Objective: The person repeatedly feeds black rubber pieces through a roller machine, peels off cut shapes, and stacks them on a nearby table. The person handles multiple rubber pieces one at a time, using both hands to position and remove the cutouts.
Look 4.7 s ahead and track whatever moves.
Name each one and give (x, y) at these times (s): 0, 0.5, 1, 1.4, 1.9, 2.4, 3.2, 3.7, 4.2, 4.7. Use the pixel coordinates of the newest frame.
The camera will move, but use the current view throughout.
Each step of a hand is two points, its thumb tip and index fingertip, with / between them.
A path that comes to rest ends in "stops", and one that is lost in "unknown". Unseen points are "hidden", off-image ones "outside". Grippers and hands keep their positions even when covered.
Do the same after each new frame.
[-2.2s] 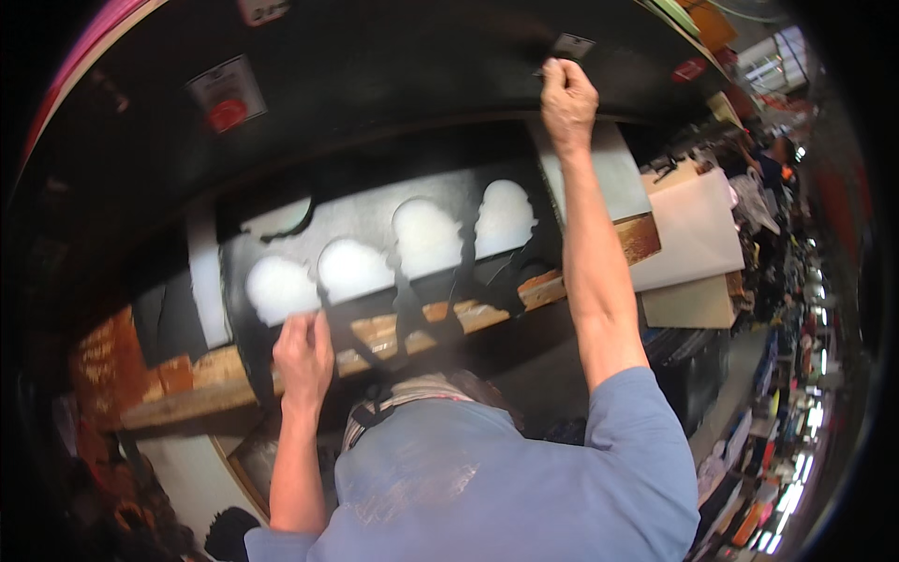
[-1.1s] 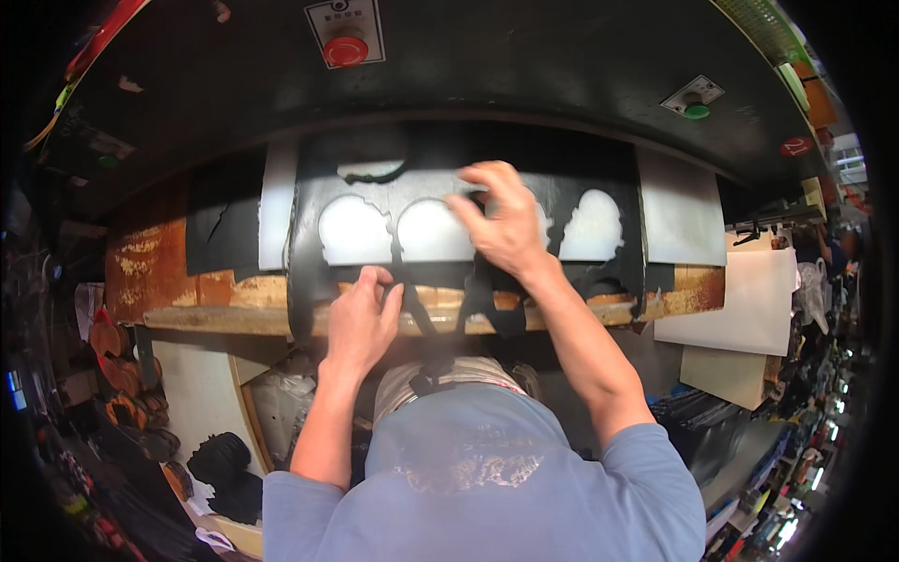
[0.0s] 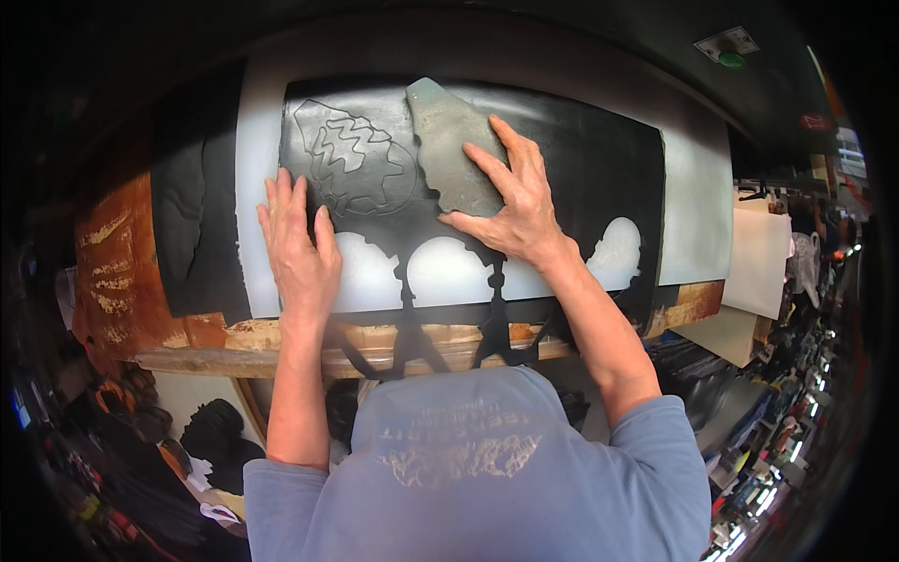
sole-shaped metal cutting die: (457, 152) (477, 202) (477, 202) (477, 202) (477, 202) (487, 133) (526, 155) hidden hidden hidden
large black rubber sheet with cutouts: (471, 225) (505, 190) (472, 223) (469, 221) (466, 224) (446, 204) (453, 197) (431, 231) (448, 236) (452, 189)
left hand: (316, 213)/(301, 179) (420, 322)/(422, 327) (447, 303)/(443, 292) (471, 287)/(460, 278) (425, 291)/(421, 279) (358, 203)/(344, 167) (410, 311)/(412, 305) (410, 280)/(400, 265) (419, 247)/(400, 266) (419, 302)/(411, 311)
right hand: (450, 217)/(465, 146) (675, 148)/(672, 151) (600, 231)/(598, 241) (597, 239)/(594, 249) (414, 192)/(457, 130) (484, 199)/(498, 123) (574, 167)/(593, 140) (641, 197)/(638, 202) (536, 271)/(550, 267) (548, 298)/(561, 291)

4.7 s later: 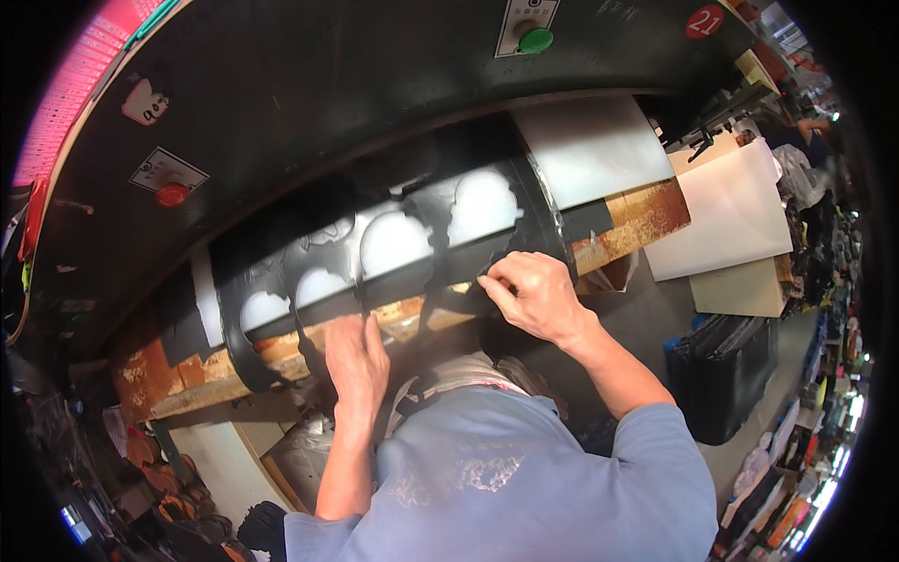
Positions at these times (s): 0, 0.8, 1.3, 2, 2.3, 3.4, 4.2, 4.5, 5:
sole-shaped metal cutting die: hidden (438, 135) (456, 145) (469, 136) (468, 133) (468, 133) (468, 133) (477, 222) (591, 206)
large black rubber sheet with cutouts: (372, 218) (400, 234) (400, 234) (410, 226) (410, 216) (407, 244) (465, 323) (490, 278) (490, 278)
left hand: (369, 322)/(362, 331) (339, 201)/(333, 173) (330, 200)/(326, 173) (387, 322)/(393, 313) (381, 317)/(387, 310) (386, 297)/(379, 303) (425, 412)/(423, 423) (423, 413)/(422, 418) (325, 338)/(319, 317)
right hand: (487, 281)/(495, 268) (452, 184)/(451, 123) (472, 189)/(468, 138) (470, 181)/(497, 119) (523, 153)/(536, 136) (521, 216)/(533, 227) (474, 283)/(492, 219) (488, 260)/(497, 202) (564, 229)/(584, 202)

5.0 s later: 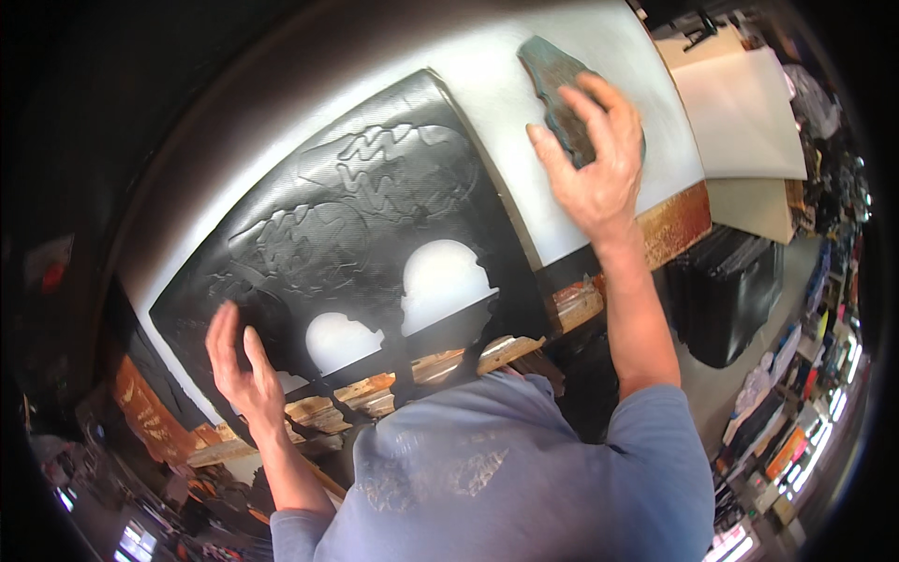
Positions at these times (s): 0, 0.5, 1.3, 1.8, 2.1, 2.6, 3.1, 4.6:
large black rubber sheet with cutouts: (372, 260) (256, 345) (231, 363) (249, 352) (252, 362) (269, 345) (271, 341) (257, 352)
black rubber sole cutout: (232, 302) (232, 302) (232, 302) (242, 319) (245, 320) (250, 315) (255, 319) (231, 263)
left hand: (241, 335)/(228, 314) (192, 339)/(175, 338) (167, 330)/(174, 314) (170, 323)/(181, 310) (173, 322)/(185, 309) (156, 285)/(180, 299) (142, 308)/(160, 304) (219, 351)/(218, 328)
right hand: (529, 139)/(560, 95) (359, 191)/(350, 176) (201, 337)/(163, 308) (197, 337)/(181, 334) (212, 345)/(199, 344) (194, 332)/(194, 317) (213, 358)/(221, 343) (182, 313)/(178, 272)

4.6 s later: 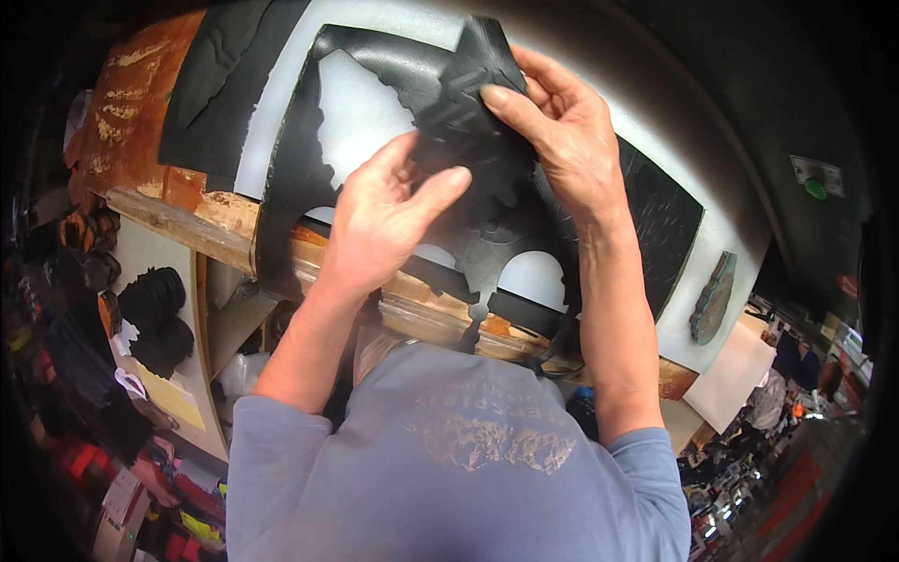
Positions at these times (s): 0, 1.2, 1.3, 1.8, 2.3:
large black rubber sheet with cutouts: (492, 225) (502, 217) (504, 220) (534, 236) (534, 236)
black rubber sole cutout: (492, 194) (493, 172) (496, 175) (481, 179) (610, 168)
left hand: (450, 172)/(439, 142) (482, 112)/(479, 83) (490, 117)/(484, 87) (456, 124)/(459, 87) (401, 123)/(380, 100)
right hand: (489, 99)/(488, 56) (487, 141)/(508, 87) (487, 141)/(506, 87) (525, 116)/(533, 79) (626, 160)/(628, 122)

